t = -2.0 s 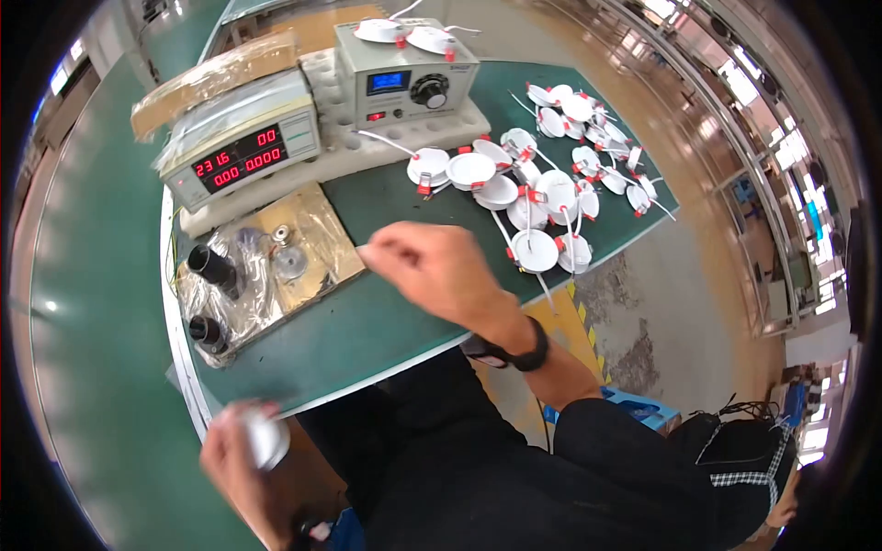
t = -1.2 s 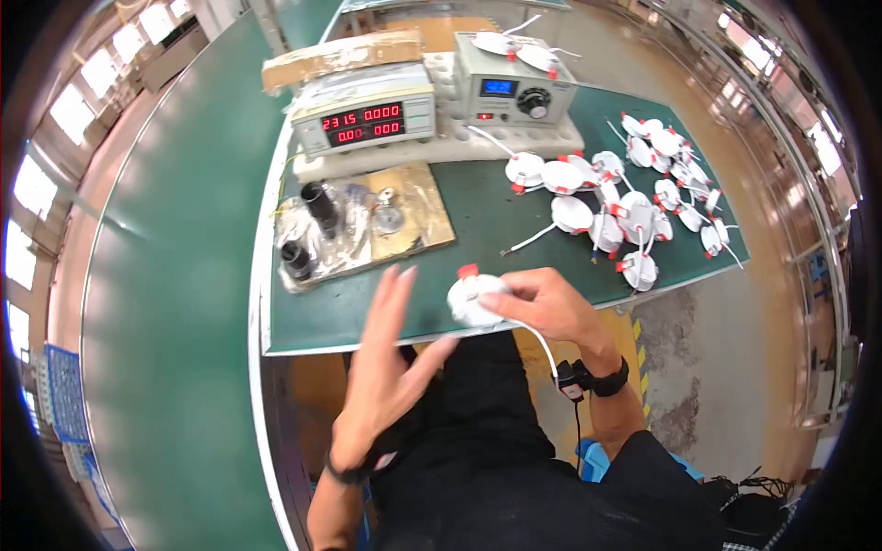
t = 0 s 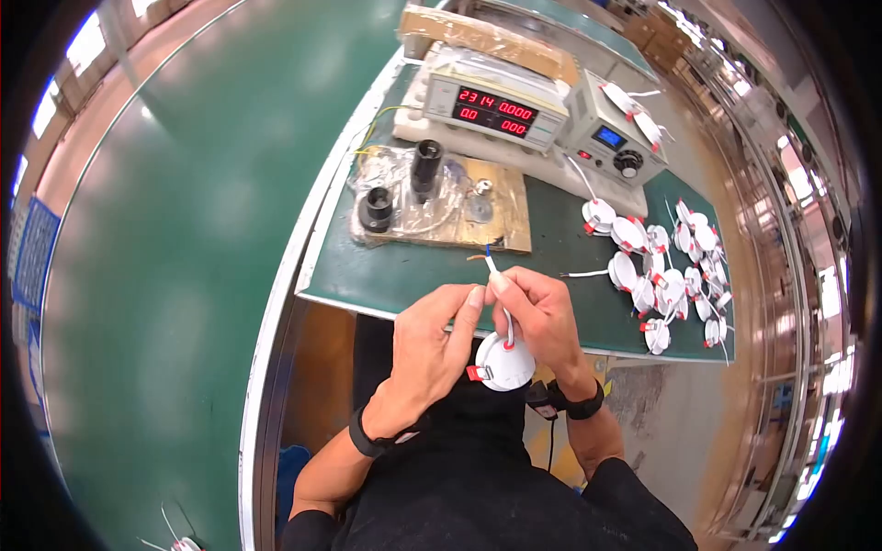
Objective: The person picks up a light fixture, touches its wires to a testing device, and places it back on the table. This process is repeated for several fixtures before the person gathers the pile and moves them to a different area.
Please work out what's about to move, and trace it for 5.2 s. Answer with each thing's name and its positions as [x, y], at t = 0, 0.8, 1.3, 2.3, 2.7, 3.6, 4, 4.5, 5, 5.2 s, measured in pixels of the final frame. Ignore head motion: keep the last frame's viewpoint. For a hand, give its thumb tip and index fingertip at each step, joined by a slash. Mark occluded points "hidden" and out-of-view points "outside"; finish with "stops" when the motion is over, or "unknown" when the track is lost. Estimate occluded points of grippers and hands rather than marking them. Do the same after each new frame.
white round downlight with red clips: [504, 362] [509, 289] [510, 278] [520, 275] stops
left hand: [476, 294]/[478, 294] [525, 282]/[528, 267] [524, 271]/[528, 253] [526, 256]/[536, 252] [528, 262]/[535, 249] [532, 268]/[537, 251] [534, 264]/[539, 251] [532, 267]/[535, 254] [531, 265]/[536, 253] [524, 255]/[535, 249]
right hand: [497, 280]/[486, 300] [495, 220]/[506, 236] [495, 212]/[501, 227] [503, 218]/[513, 229] [500, 216]/[512, 224] [500, 216]/[513, 224] [500, 216]/[513, 225] [498, 217]/[508, 226] stops

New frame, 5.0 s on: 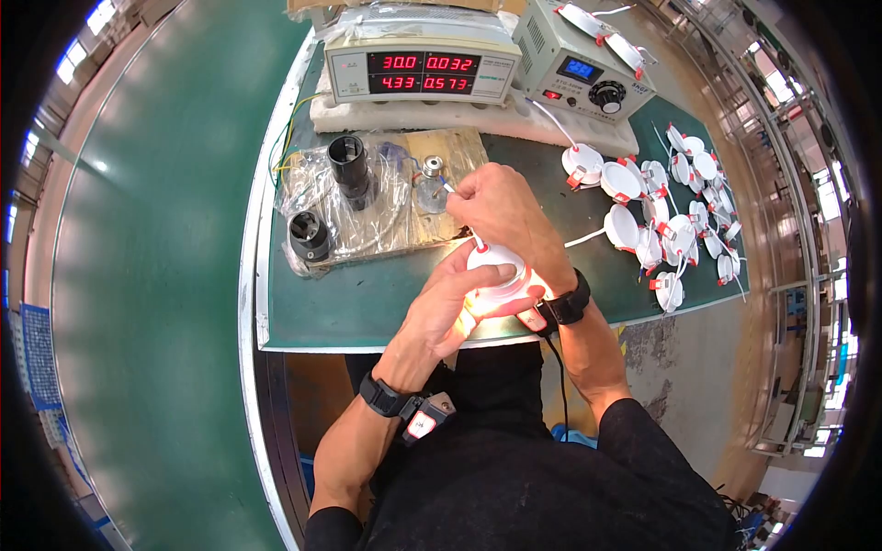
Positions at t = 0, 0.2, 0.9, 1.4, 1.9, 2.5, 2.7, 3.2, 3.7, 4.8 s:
white round downlight with red clips: [496, 273] [497, 273] [499, 275] [507, 284] [511, 289] [591, 349] [599, 366] [563, 362] [502, 291] [487, 276]
left hand: [506, 266]/[512, 243] [495, 256]/[510, 238] [498, 256]/[510, 246] [503, 261]/[522, 252] [504, 268]/[520, 254] [575, 335]/[576, 311] [588, 348]/[598, 328] [563, 341]/[575, 323] [503, 274]/[524, 264] [483, 259]/[503, 253]
right hand: [461, 203]/[473, 217] [461, 202]/[474, 216] [463, 204]/[472, 219] [468, 200]/[480, 213] [466, 199]/[477, 205] [540, 231]/[530, 249] [559, 237]/[536, 263] [521, 238]/[512, 266] [466, 210]/[482, 223] [458, 200]/[474, 207]

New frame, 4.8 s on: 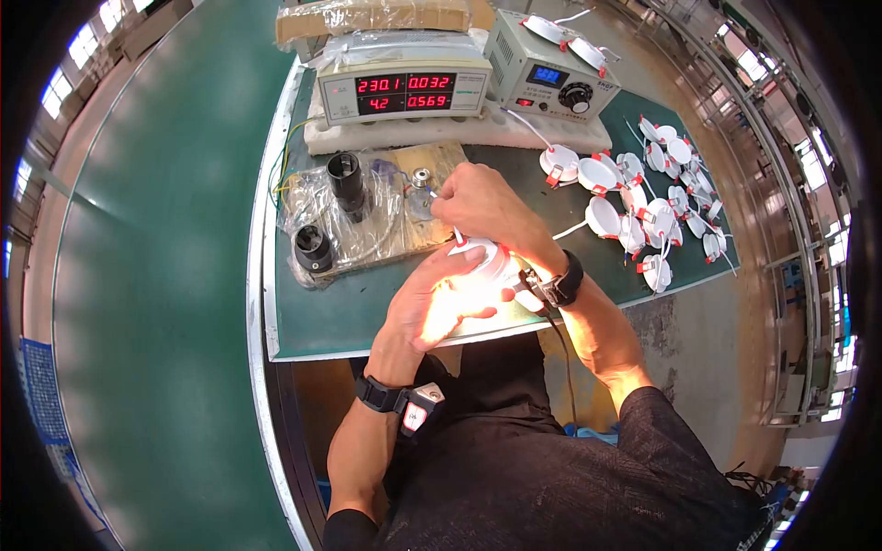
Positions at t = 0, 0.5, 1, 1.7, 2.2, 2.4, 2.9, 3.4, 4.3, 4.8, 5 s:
white round downlight with red clips: [478, 266] [245, 447] [244, 504] outside stops
white round downlight with red clips: [602, 218] [592, 219] [577, 262] [531, 364] [506, 335] [504, 316] [481, 281] [473, 275] stops
left hand: [473, 250]/[491, 246] [230, 426]/[232, 409] unknown
right hand: [446, 205]/[461, 211] [569, 223]/[563, 211] unknown

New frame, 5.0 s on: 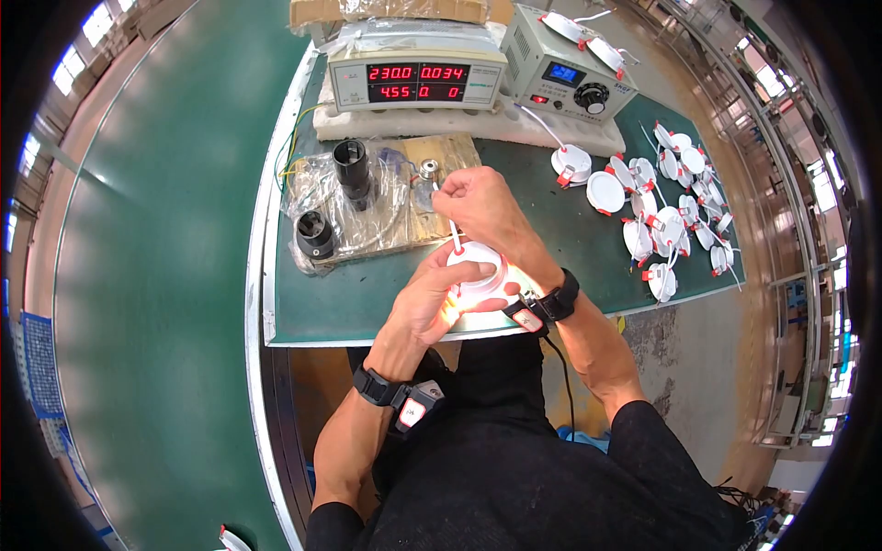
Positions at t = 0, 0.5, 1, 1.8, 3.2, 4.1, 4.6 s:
white round downlight with red clips: [475, 270] [478, 270] [228, 500] [224, 534] stops
white round downlight with red clips: [571, 164] [571, 164] [568, 163] [512, 364] [508, 332] [487, 283] [477, 274]
left hand: [485, 269]/[491, 244] [470, 247]/[489, 246] [212, 480]/[199, 487] [430, 288]/[443, 290] [523, 339]/[519, 301] [506, 276]/[499, 255] [494, 270]/[493, 250]
right hand: [440, 200]/[446, 209] [435, 197]/[445, 207] [560, 161]/[571, 143] [497, 351]/[494, 341] [493, 246]/[478, 247] [451, 201]/[459, 226] [443, 198]/[450, 220]

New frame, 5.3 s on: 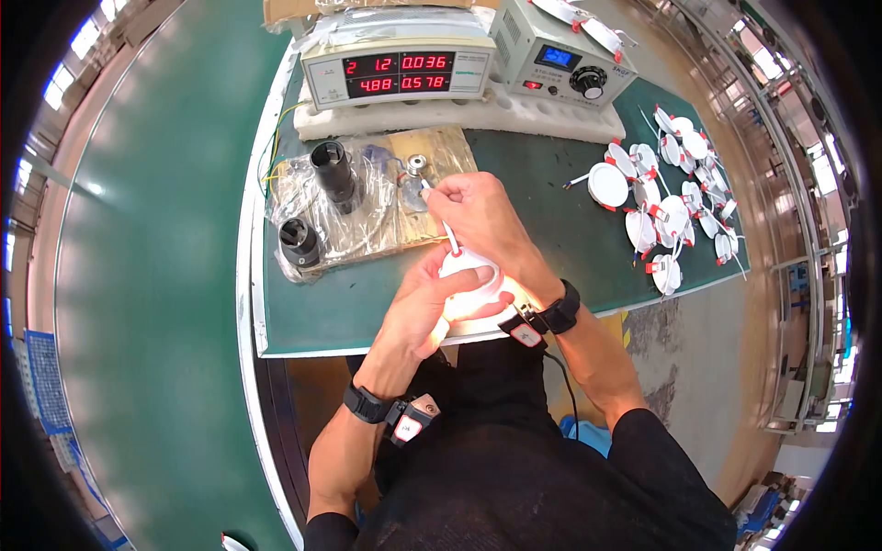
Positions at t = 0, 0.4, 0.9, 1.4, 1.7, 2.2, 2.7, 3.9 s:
white round downlight with red clips: [470, 278] [471, 277] [470, 278] [473, 279] [326, 364] outside stops
white round downlight with red clips: [608, 185] [608, 185] [608, 185] [608, 185] [608, 185] [596, 187] [512, 338] [498, 342]
left hand: [488, 271]/[490, 249] [487, 268]/[488, 248] [482, 274]/[485, 248] [462, 251]/[486, 250] [300, 349]/[315, 326] [187, 494]/[161, 490] [491, 301]/[520, 288] [473, 297]/[468, 265]
right hand: [431, 194]/[439, 215] [433, 195]/[437, 213] [430, 193]/[435, 212] [429, 194]/[436, 217] [537, 158]/[546, 148] [589, 196]/[584, 166] [555, 312]/[545, 274] [474, 250]/[458, 270]

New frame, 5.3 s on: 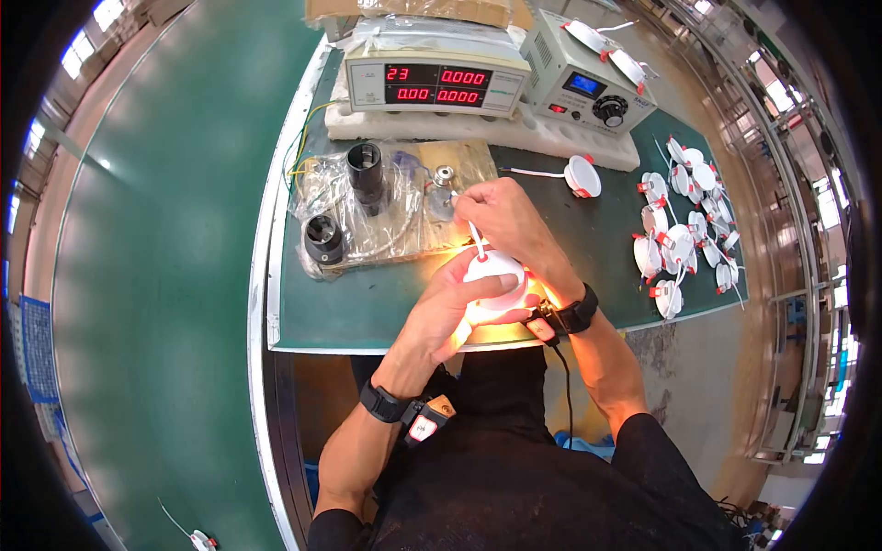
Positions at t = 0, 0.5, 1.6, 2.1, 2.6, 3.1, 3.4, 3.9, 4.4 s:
white round downlight with red clips: [493, 284] [498, 283] [497, 283] [497, 283] [495, 283] [499, 285] [390, 338] outside outside
white round downlight with red clips: [583, 176] [583, 176] [583, 176] [583, 176] [583, 176] [583, 176] [583, 176] [572, 247] [534, 381]
left hand: [511, 280]/[514, 250] [512, 277]/[515, 253] [517, 275]/[516, 253] [515, 278]/[516, 255] [507, 279]/[512, 257] [499, 266]/[513, 256] [377, 316]/[391, 305] [216, 531]/[193, 536] [478, 322]/[478, 303]
right hand: [461, 205]/[470, 225] [463, 207]/[475, 222] [461, 205]/[471, 221] [462, 205]/[473, 221] [461, 205]/[477, 219] [457, 203]/[470, 220] [515, 174]/[514, 172] [549, 175]/[550, 172] [527, 335]/[509, 329]

